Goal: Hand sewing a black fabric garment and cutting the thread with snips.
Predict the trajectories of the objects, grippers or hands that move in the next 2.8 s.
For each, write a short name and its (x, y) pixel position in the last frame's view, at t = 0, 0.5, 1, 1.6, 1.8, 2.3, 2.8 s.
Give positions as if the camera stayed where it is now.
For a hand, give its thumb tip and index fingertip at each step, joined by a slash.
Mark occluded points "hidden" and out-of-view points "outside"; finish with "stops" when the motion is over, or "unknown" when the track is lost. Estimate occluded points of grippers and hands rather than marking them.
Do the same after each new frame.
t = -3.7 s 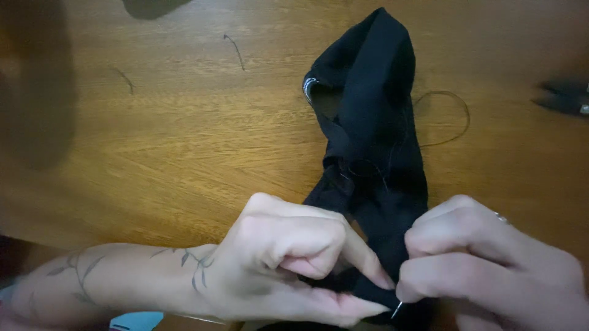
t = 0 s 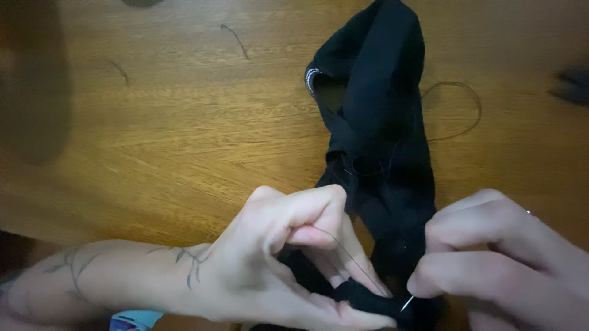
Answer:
sewing needle: hidden hidden (426, 328) (418, 313) (416, 309) hidden hidden
strand of black thread: (373, 170) (375, 169) (374, 174) (369, 181) (365, 180) (367, 243) (405, 260)
left hand: (379, 323)/(300, 252) (382, 319)/(304, 256) (372, 324)/(301, 255) (372, 322)/(295, 262) (375, 309)/(303, 249) (383, 315)/(317, 241) (391, 330)/(342, 240)

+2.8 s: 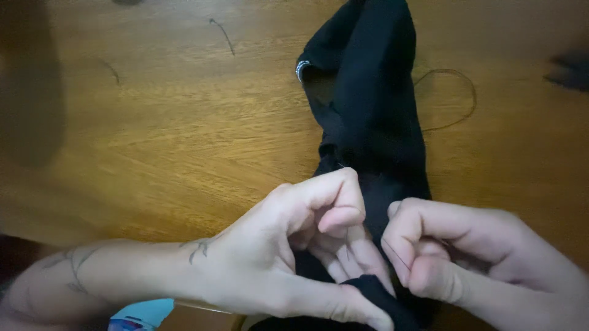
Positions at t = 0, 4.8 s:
black fabric garment: (375, 156) (372, 171)
strand of black thread: (396, 253) (444, 131)
left hand: (376, 324)/(328, 234) (373, 290)/(373, 290)
right hand: (408, 265)/(409, 286) (481, 327)/outside

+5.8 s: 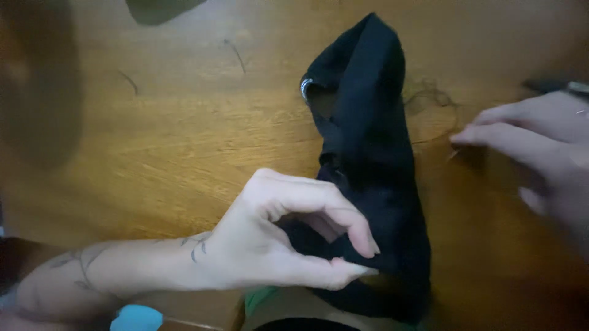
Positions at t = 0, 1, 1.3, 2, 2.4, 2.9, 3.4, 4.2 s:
black fabric garment: (368, 170) (391, 238) (412, 308) stops
sewing needle: (454, 154) hidden hidden hidden (534, 186) stops
strand of black thread: (431, 106) (454, 133) (469, 138) (477, 128) (475, 132) (479, 117) (478, 117) (480, 123)
left hand: (364, 267)/(366, 250) outside/(388, 285) (344, 217)/(464, 206) (437, 184)/(349, 176) (466, 224)/(476, 244) (465, 206)/(465, 235) (440, 222)/(449, 209) (450, 225)/(456, 243)
right hand: (550, 191)/(460, 138) (420, 257)/(427, 254) (439, 262)/(434, 256) (480, 235)/(483, 243) (483, 316)/(445, 296) (503, 203)/(490, 208) (475, 182)/(460, 199) (409, 297)/(510, 196)

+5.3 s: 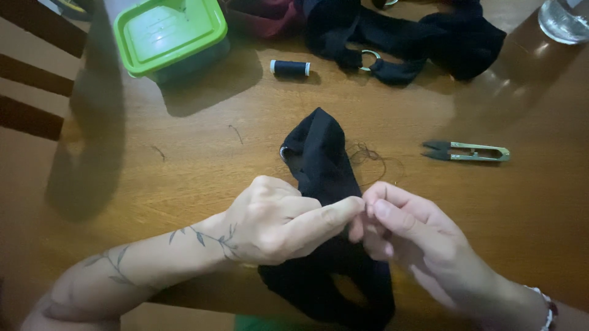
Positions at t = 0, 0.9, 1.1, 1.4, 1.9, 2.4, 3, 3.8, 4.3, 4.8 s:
left hand: (335, 218)/(354, 201) (350, 227)/(354, 236) (356, 227)/(357, 238) (360, 242)/(359, 236) (347, 224)/(346, 228) (357, 239)/(361, 249) (352, 205)/(355, 206) (327, 156)/(293, 172) (316, 136)/(345, 143) (335, 196)/(300, 205)
right hand: (376, 206)/(362, 226) (362, 258)/(381, 215) (366, 249)/(374, 224) (383, 229)/(381, 226) (377, 198)/(375, 224) (357, 254)/(367, 234) (410, 227)/(402, 238) (372, 217)/(382, 235) (387, 198)/(392, 213) (373, 206)/(369, 195)

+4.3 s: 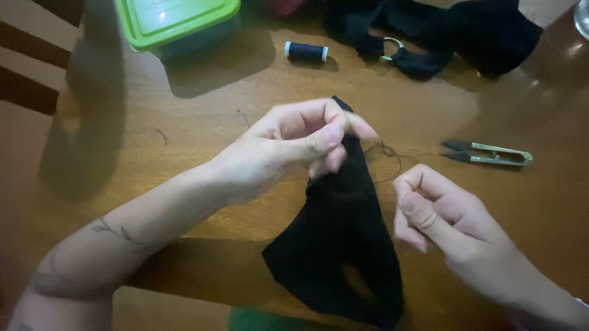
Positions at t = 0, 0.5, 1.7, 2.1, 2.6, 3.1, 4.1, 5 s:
left hand: (340, 129)/(368, 138) (351, 195)/(311, 202) (373, 201)/(354, 215) (377, 235)/(382, 229) (365, 209)/(383, 213) (377, 239)/(382, 254) (377, 205)/(375, 210) (373, 238)/(344, 241)
right hand: (405, 199)/(408, 215) (388, 207)/(385, 195) (390, 243)/(390, 235) (391, 216)/(388, 219) (404, 187)/(388, 197) (360, 252)/(379, 240) (424, 213)/(417, 215) (407, 207)/(401, 211)

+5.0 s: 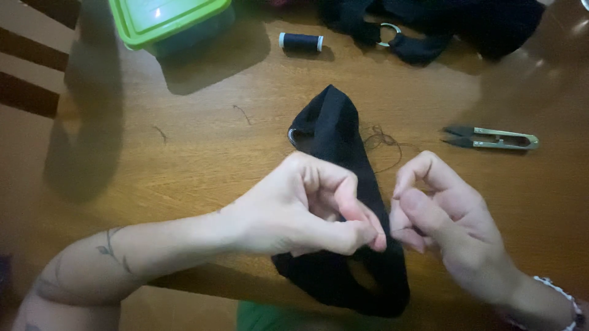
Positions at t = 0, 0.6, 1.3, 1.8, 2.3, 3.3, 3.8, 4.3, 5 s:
left hand: (370, 229)/(341, 233) (372, 224)/(356, 231) (354, 149)/(351, 158) (343, 137)/(335, 155) (348, 137)/(341, 147) (372, 202)/(372, 210) (373, 229)/(388, 224) (376, 233)/(347, 224) (376, 214)/(357, 217)
right hand: (406, 197)/(401, 201) (379, 242)/(386, 221) (436, 228)/(434, 230) (393, 216)/(399, 230) (409, 192)/(407, 197) (398, 226)/(396, 233) (403, 201)/(401, 212) (375, 282)/(412, 226) (398, 218)/(408, 202)

